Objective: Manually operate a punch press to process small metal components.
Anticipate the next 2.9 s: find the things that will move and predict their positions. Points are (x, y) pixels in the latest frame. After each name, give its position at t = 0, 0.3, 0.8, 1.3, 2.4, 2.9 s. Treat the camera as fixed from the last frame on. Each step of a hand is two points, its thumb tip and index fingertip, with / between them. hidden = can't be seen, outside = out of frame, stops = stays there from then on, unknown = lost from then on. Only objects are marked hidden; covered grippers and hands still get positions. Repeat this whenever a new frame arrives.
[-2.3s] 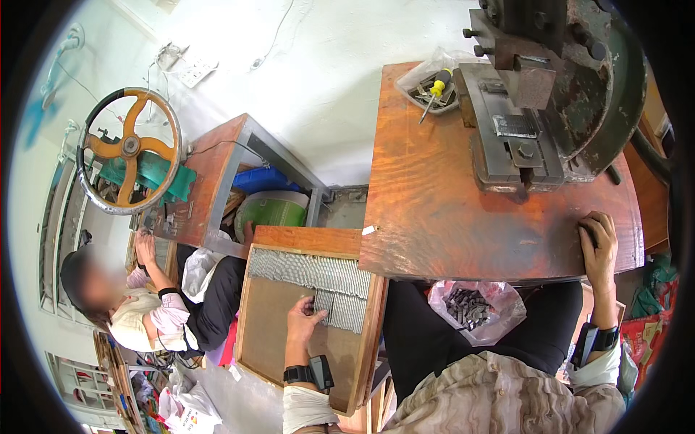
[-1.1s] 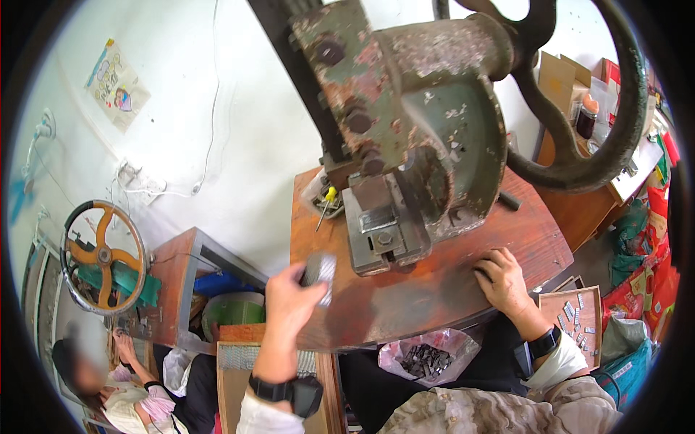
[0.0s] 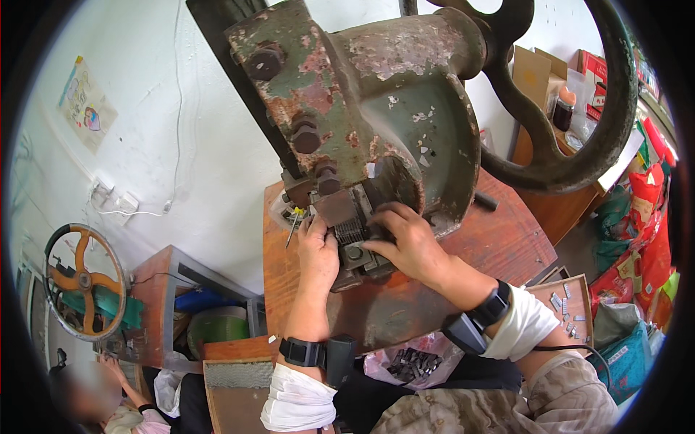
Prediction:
dark cast-iron press handwheel: (532, 60) (532, 60) (532, 60) (535, 41) (542, 83) hidden
bunch of small metal strips: (349, 231) (353, 225) (356, 225) (367, 224) (349, 230) (326, 231)
left hand: (329, 232)/(329, 212) (334, 231)/(334, 208) (339, 235)/(339, 210) (341, 235)/(340, 210) (336, 247)/(343, 221) (343, 226)/(326, 214)
right hand: (368, 246)/(374, 217) (351, 241)/(364, 199) (361, 242)/(371, 200) unknown

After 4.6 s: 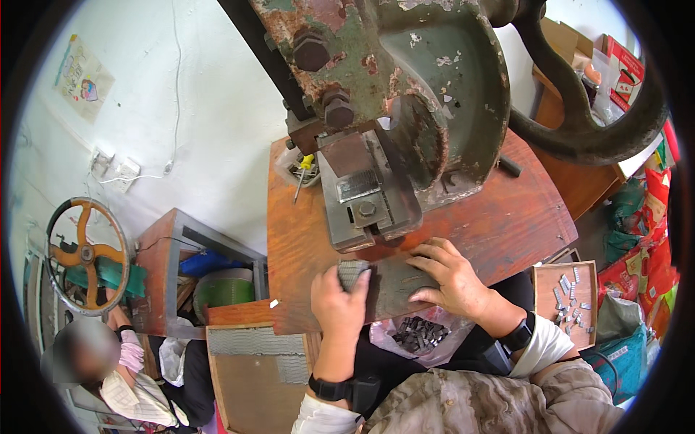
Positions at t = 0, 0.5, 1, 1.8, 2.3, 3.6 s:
bunch of small metal strips: (353, 275) (319, 337) hidden hidden hidden hidden
bunch of small metal strips: (286, 369) (286, 369) (286, 369) (288, 368) (285, 366) (374, 181)
left hand: (357, 279)/(338, 268) (286, 325)/(325, 320) (371, 341)/(362, 340) (299, 371)/(286, 358) (294, 375)/(278, 362) (354, 181)/(352, 169)
right hand: (413, 301)/(412, 259) (419, 306)/(417, 269) (422, 296)/(419, 272) (427, 290)/(425, 266) (426, 290)/(424, 268) (419, 292)/(418, 271)

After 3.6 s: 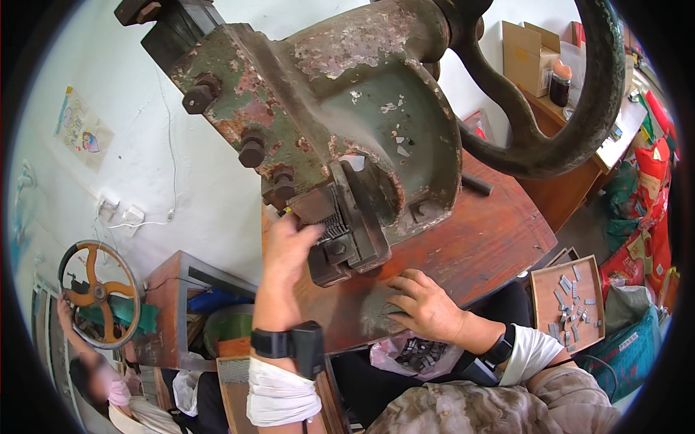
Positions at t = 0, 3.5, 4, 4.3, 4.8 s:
dark cast-iron press handwheel: (521, 54) hidden (503, 37) stops
bunch of small metal strips: (333, 226) (288, 314) (326, 312) (324, 301) (305, 357)
left hand: (325, 223)/(324, 212) (322, 312)/(308, 297) (351, 322)/(323, 301) (350, 304)/(320, 295) (293, 346)/(329, 342)

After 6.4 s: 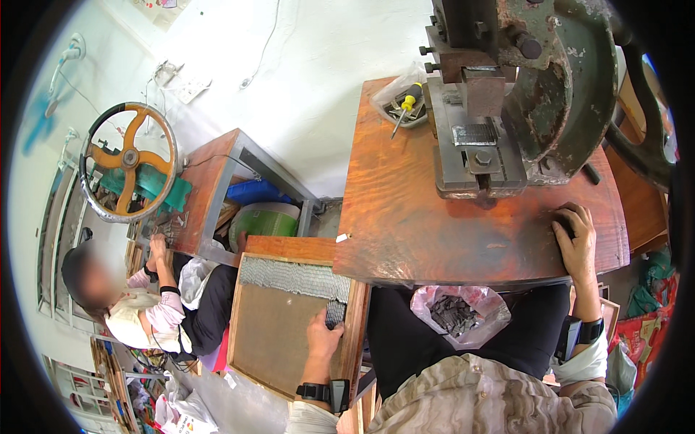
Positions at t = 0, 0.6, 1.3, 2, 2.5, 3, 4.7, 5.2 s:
bunch of small metal strips: (335, 314) (316, 285) (467, 138) (474, 136) (480, 132) (476, 139) (454, 148) (451, 128)
left hand: (341, 322)/(324, 309) (330, 293)/(322, 284) (465, 126)/(453, 115) (445, 142)/(456, 119) (454, 137)/(453, 111) (452, 141)/(454, 115) (442, 152)/(443, 123) (467, 125)/(453, 114)
right hand: (559, 224)/(561, 213) (551, 229)/(555, 216) (547, 231)/(552, 217) (479, 152)/(494, 119) (472, 145)/(495, 104) (478, 153)/(496, 107) unknown

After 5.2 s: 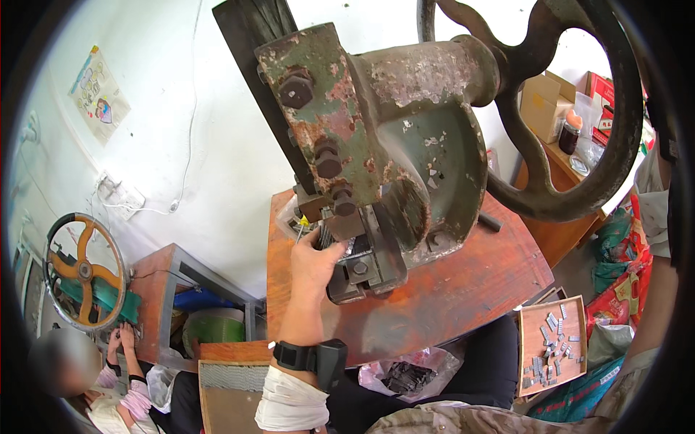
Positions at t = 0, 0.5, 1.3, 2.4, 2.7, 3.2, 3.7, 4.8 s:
bunch of small metal strips: (338, 241) (300, 289) (374, 322) (379, 318) (361, 322) (366, 389) hidden hidden
left hand: (347, 239)/(339, 226) (306, 301)/(296, 287) (378, 341)/(347, 309) (387, 324)/(363, 306) (373, 323)/(353, 317) (353, 380)/(374, 381) (256, 397)/(245, 395) (219, 389)/(209, 385)

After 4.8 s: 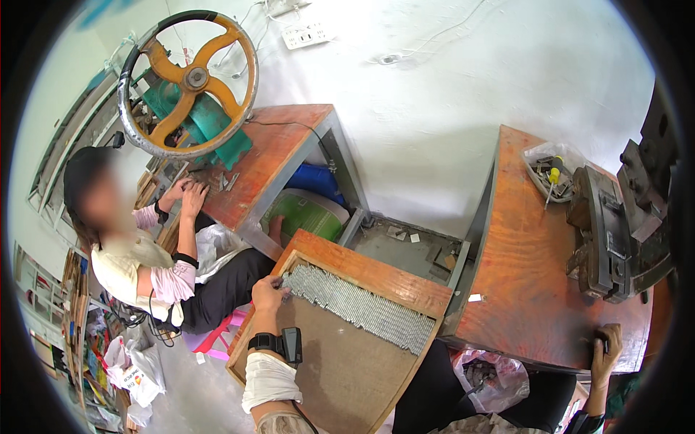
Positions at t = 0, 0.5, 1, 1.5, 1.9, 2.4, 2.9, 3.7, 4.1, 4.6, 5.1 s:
bunch of small metal strips: (282, 282) (284, 280) (284, 279) (282, 298) (294, 301) (556, 323) (548, 321) (545, 319) (551, 316) (519, 310) (594, 231)
left hand: (290, 289)/(279, 279) (288, 285)/(278, 280) (287, 285)/(275, 274) (287, 309)/(274, 300) (302, 300)/(296, 288) (546, 337)/(557, 304) (536, 338)/(551, 302) (528, 334)/(543, 292) (542, 333)/(553, 298) (518, 324)/(514, 300) (600, 234)/(588, 218)
right hand: (597, 340)/(601, 334) (595, 343)/(600, 336) (594, 343)/(600, 336) (593, 344)/(599, 336) (583, 341)/(592, 332) (560, 354)/(587, 314) (544, 342)/(563, 298) (545, 336)/(559, 300) (536, 346)/(568, 296) (561, 354)/(579, 323) (560, 357)/(571, 334)

